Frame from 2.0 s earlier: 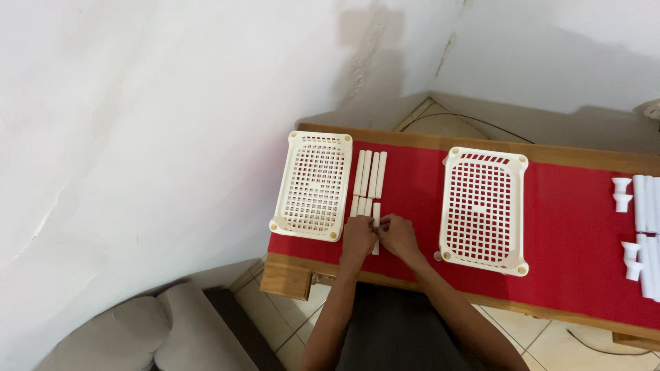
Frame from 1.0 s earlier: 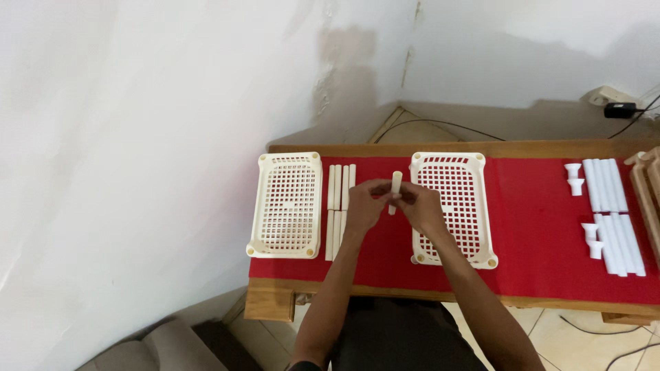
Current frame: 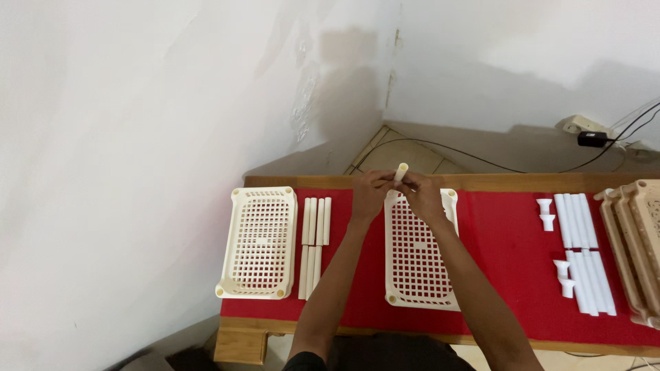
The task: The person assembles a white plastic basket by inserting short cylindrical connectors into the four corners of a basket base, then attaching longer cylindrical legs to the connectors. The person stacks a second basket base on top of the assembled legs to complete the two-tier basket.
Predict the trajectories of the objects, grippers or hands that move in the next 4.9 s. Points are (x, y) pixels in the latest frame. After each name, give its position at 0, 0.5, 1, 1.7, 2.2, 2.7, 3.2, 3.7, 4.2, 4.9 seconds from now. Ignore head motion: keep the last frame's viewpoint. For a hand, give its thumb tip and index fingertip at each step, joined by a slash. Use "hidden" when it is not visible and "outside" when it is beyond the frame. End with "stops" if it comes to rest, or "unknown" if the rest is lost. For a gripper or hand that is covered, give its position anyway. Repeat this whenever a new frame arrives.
cream plastic tube: (317, 270) (317, 270) (317, 270) (317, 270) (311, 268) (305, 267) (330, 273) (394, 285) (403, 289) (407, 295)
left hand: (397, 181)/(393, 171) (400, 185)/(394, 170) (399, 185)/(392, 174) (392, 189)/(389, 170) (319, 242)/(319, 234) (309, 280)/(309, 279) (319, 280)/(326, 261) (389, 289)/(390, 276) (397, 297)/(401, 280) (404, 305)/(408, 287)
right hand: (395, 184)/(393, 175) (397, 186)/(394, 176) (396, 186)/(396, 179) (391, 197)/(393, 180) (360, 236)/(360, 232) (313, 271)/(319, 269) (340, 277)/(336, 260) (397, 289)/(398, 277) (406, 297)/(403, 286) (404, 300)/(399, 289)

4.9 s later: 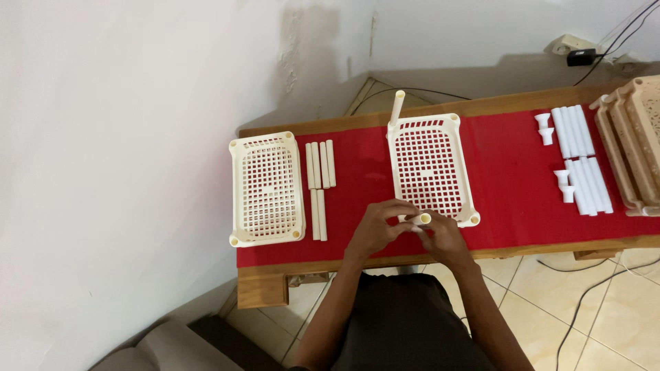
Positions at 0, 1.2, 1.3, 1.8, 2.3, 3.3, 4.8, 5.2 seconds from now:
cream plastic tube: (419, 221) (404, 216) stops
cream plastic tube: (322, 214) (322, 214) (322, 214) (315, 213) (323, 212) (424, 172) (490, 205) (490, 208)
left hand: (417, 227)/(419, 211) (379, 217)/(372, 197) (350, 209)/(343, 198) (319, 229)/(316, 211) (319, 219)/(318, 210) (426, 182)/(422, 165) (491, 213)/(492, 198) (490, 213)/(491, 197)
right hand: (416, 228)/(410, 218) (421, 222)/(434, 193) (411, 225)/(422, 206) (328, 215)/(328, 210) (328, 218)/(332, 214) (421, 186)/(425, 168) (484, 218)/(482, 199) (483, 216)/(481, 208)

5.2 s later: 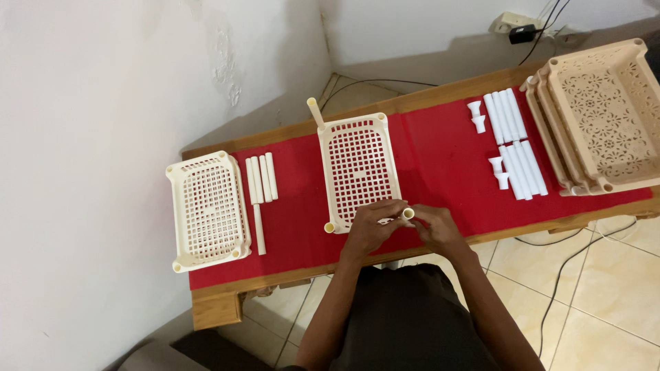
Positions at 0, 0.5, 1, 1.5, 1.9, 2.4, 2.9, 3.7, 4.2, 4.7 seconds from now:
cream plastic tube: (406, 215) (409, 214) (406, 217) (404, 109) stops
cream plastic tube: (259, 229) (259, 229) (259, 229) (259, 229) (259, 229) (259, 229) (259, 229) (255, 228) (270, 235) (291, 231)
left hand: (407, 220)/(407, 204) (408, 219)/(411, 199) (402, 225)/(398, 203) (372, 222)/(385, 234) (366, 221)/(374, 223) (303, 181)/(304, 186) (300, 174)/(300, 178) (260, 236)/(251, 229) (263, 251)/(258, 240) (285, 237)/(275, 223)
right hand: (408, 222)/(404, 214) (408, 218)/(406, 211) (414, 222)/(403, 206) (363, 117)/(357, 113) (364, 121)/(359, 115) (402, 143)/(403, 137) (406, 155)/(409, 149) (285, 243)/(281, 236) (270, 244)/(259, 239) (294, 239)/(288, 227)

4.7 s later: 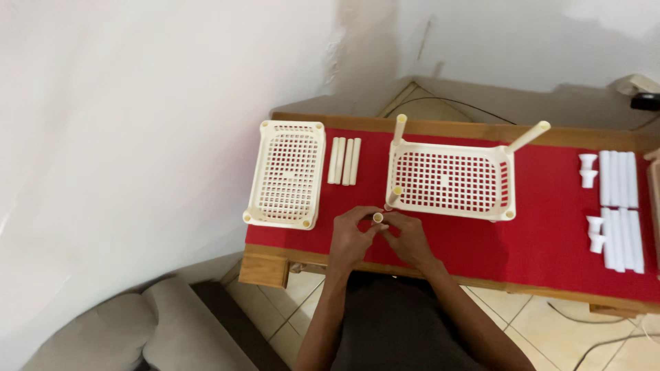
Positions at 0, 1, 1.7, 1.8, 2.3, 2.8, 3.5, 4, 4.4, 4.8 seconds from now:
cream plastic tube: (377, 220) (546, 212) (542, 209) (543, 209) (540, 211) (536, 215) stops
left hand: (387, 223)/(381, 207) (555, 218)/(562, 202) (549, 213)/(554, 197) (548, 212)/(554, 197) (549, 213)/(558, 202) (543, 206)/(551, 189) (316, 195)/(312, 187) (255, 211)/(253, 209) (266, 223)/(268, 228) (277, 222)/(283, 223)
right hand: (380, 228)/(377, 215) (534, 222)/(542, 210) (535, 218)/(543, 204) (536, 216)/(545, 203) (532, 215)/(540, 205) (567, 211)/(588, 193) (368, 195)/(363, 182) (319, 186)/(318, 175) (316, 154)/(317, 145) (290, 118)/(288, 113)

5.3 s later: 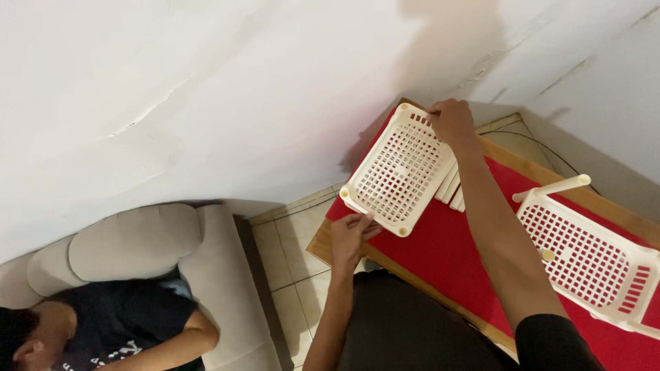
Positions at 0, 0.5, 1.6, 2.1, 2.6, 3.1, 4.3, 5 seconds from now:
cream lattice plastic basket: (400, 170) (487, 168) (649, 275) (636, 270) stops
left hand: (370, 213)/(371, 213) (405, 157)/(404, 155) (579, 225)/(570, 219) (570, 223)/(560, 218) (571, 223)/(561, 219) (572, 223)/(561, 218) (594, 195)/(579, 183) (580, 191)/(573, 182)
right hand: (429, 116)/(429, 111) (586, 166)/(590, 157) outside outside outside outside outside outside

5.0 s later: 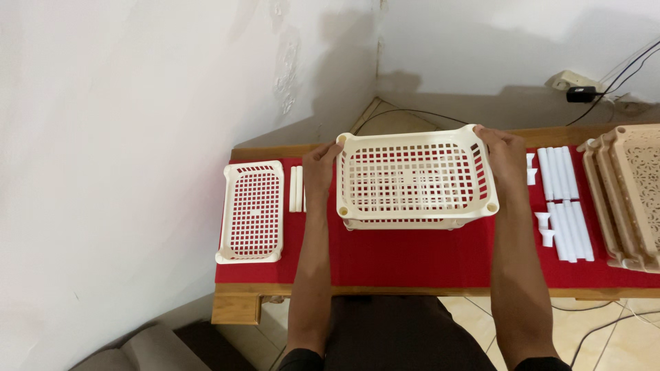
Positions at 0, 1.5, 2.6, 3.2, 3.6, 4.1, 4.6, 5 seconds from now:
cream plastic tube: (311, 178) (311, 178) (280, 177) (335, 114) (343, 113) (338, 107) (345, 112) (342, 114)
left hand: (338, 145)/(338, 139) (248, 232)/(250, 229) (271, 192)/(269, 185) (323, 138)/(318, 122) (334, 132)/(330, 118) stops
right hand: (480, 128)/(470, 137) (287, 193)/(291, 188) (269, 200)/(273, 187) (316, 143)/(313, 128) (332, 138)/(328, 121) (329, 135)/(328, 115) (334, 135)/(332, 120) (328, 133)/(330, 122)

